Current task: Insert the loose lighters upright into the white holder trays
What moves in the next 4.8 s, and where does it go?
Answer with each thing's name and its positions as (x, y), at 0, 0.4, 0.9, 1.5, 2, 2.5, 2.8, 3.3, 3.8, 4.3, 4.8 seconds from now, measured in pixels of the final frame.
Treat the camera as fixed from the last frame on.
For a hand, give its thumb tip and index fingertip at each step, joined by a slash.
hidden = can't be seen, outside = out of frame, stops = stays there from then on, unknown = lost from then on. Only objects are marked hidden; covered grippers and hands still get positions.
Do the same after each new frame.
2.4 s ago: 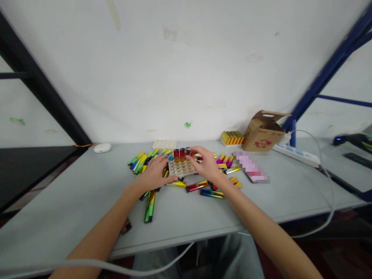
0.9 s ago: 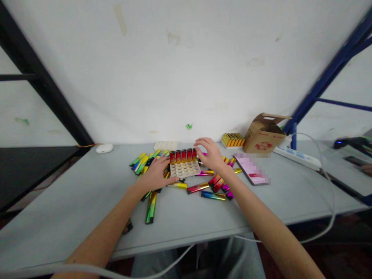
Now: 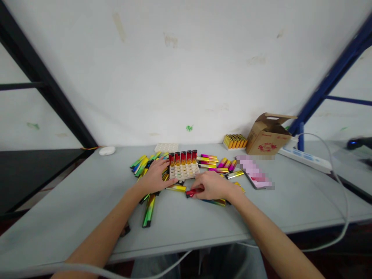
red and gold lighter: (195, 191) (203, 165) (211, 158) (204, 162) (201, 162) (191, 164) (185, 169) (155, 157) (153, 159) (153, 161) (156, 162)
left hand: (177, 180)/(173, 164) (177, 180)/(173, 164) (177, 179)/(173, 163) (177, 179)/(172, 163) (175, 175)/(170, 156) (183, 174)/(184, 162) (185, 175)/(183, 158) (165, 158)/(164, 157) (150, 145)/(157, 162) (153, 149)/(153, 165) (157, 152)/(156, 166)
right hand: (194, 198)/(193, 196) (202, 160)/(199, 161) (209, 150)/(205, 148) (204, 157)/(196, 156) (200, 161)/(196, 159) (193, 166)/(191, 164) (187, 172)/(187, 171) (203, 157)/(199, 160) stops

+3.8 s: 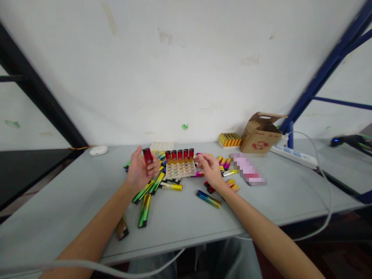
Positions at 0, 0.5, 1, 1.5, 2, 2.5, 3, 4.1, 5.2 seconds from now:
red and gold lighter: (148, 158) (148, 160) (150, 161) (153, 163) (152, 162) (154, 162) (158, 155) (163, 159) (164, 158)
left hand: (144, 144)/(152, 162) (148, 148)/(147, 165) (151, 151)/(151, 165) (154, 152)/(154, 168) (154, 154)/(154, 166) (153, 153)/(159, 163) (164, 155)/(162, 155) (168, 163)/(167, 159) (167, 161)/(166, 158)
right hand: (199, 156)/(194, 160) (198, 156)/(193, 161) (199, 156)/(193, 161) (197, 158)/(192, 163) (196, 159)/(191, 163) (197, 158)/(192, 162) (196, 159)/(191, 164) (195, 161)/(190, 164) (191, 170)/(187, 168)

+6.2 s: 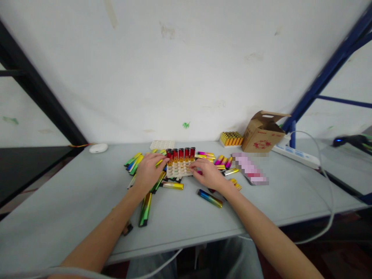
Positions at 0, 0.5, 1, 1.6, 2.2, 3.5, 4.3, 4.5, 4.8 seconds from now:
red and gold lighter: hidden (211, 181) (212, 176) (208, 175) (199, 158) (203, 160) (188, 170) (187, 171) (175, 162)
left hand: (168, 158)/(166, 159) (173, 169)/(167, 162) (174, 172)/(168, 164) (174, 172)/(168, 163) (171, 167)/(166, 159) (162, 156)/(163, 152) (187, 183)/(188, 172) (188, 180)/(189, 181) (182, 169)/(179, 163)
right hand: (192, 170)/(188, 170) (201, 161)/(198, 161) (209, 184)/(204, 181) (208, 181)/(201, 179) (203, 150)/(202, 150) (199, 155)/(192, 153) (186, 172)/(183, 167) (184, 174)/(180, 168) (199, 153)/(192, 155)

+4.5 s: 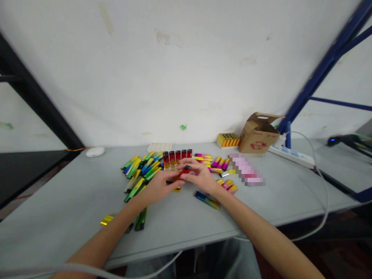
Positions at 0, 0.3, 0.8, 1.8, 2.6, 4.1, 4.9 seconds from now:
red and gold lighter: (184, 174) (171, 164) (165, 164) (152, 162) (152, 164) (164, 167) (177, 173)
left hand: (185, 183)/(186, 183) (178, 172)/(176, 166) (172, 162)/(171, 163) (151, 149)/(154, 165) (155, 155)/(154, 169) (164, 161)/(170, 164) (183, 177)/(179, 171)
right hand: (180, 176)/(177, 171) (195, 155)/(189, 157) (193, 163)/(190, 165) (189, 167)/(187, 171) (189, 168)/(187, 172) (191, 166)/(187, 167) (183, 172)/(179, 165)

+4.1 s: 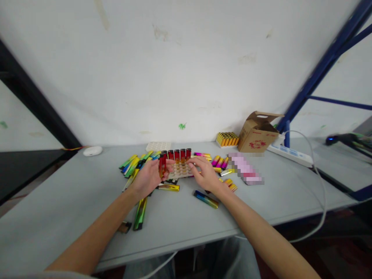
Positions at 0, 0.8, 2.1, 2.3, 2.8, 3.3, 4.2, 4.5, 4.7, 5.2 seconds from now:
red and gold lighter: (163, 166) (176, 172) (171, 158) stops
red and gold lighter: (211, 188) (211, 188) (211, 188) (211, 188) (211, 188) (211, 188) (211, 188) (215, 186) (210, 184) (183, 149)
left hand: (162, 160)/(168, 163) (182, 176)/(178, 170) (169, 177)/(161, 152) (170, 180)/(163, 154) (170, 179)/(164, 154) (169, 178)/(163, 157) (169, 178)/(165, 162) stops
right hand: (190, 165)/(186, 166) (182, 171)/(178, 164) (175, 162)/(172, 158) (175, 161)/(172, 156) (176, 160)/(171, 154) (199, 149)/(196, 145) (206, 178)/(207, 179) (210, 190)/(208, 190) (206, 186)/(205, 184) (183, 149)/(184, 146)

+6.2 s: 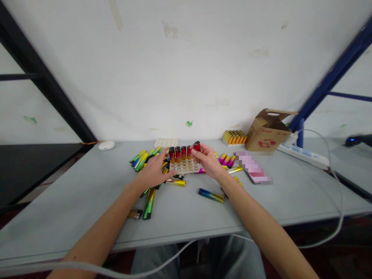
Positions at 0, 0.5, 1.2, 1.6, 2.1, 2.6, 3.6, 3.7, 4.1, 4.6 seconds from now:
red and gold lighter: (198, 151) (200, 148) (204, 153) (202, 153) (200, 155) (197, 155) (191, 153) (191, 153) (188, 156) (185, 154)
right hand: (191, 150)/(191, 150) (200, 140)/(194, 150) (205, 142)/(206, 157) (202, 142)/(203, 156) (199, 145)/(201, 159) (201, 143)/(192, 155) (187, 155)/(185, 153) (187, 157)/(185, 152) (186, 160)/(185, 156) (190, 157)/(186, 152)

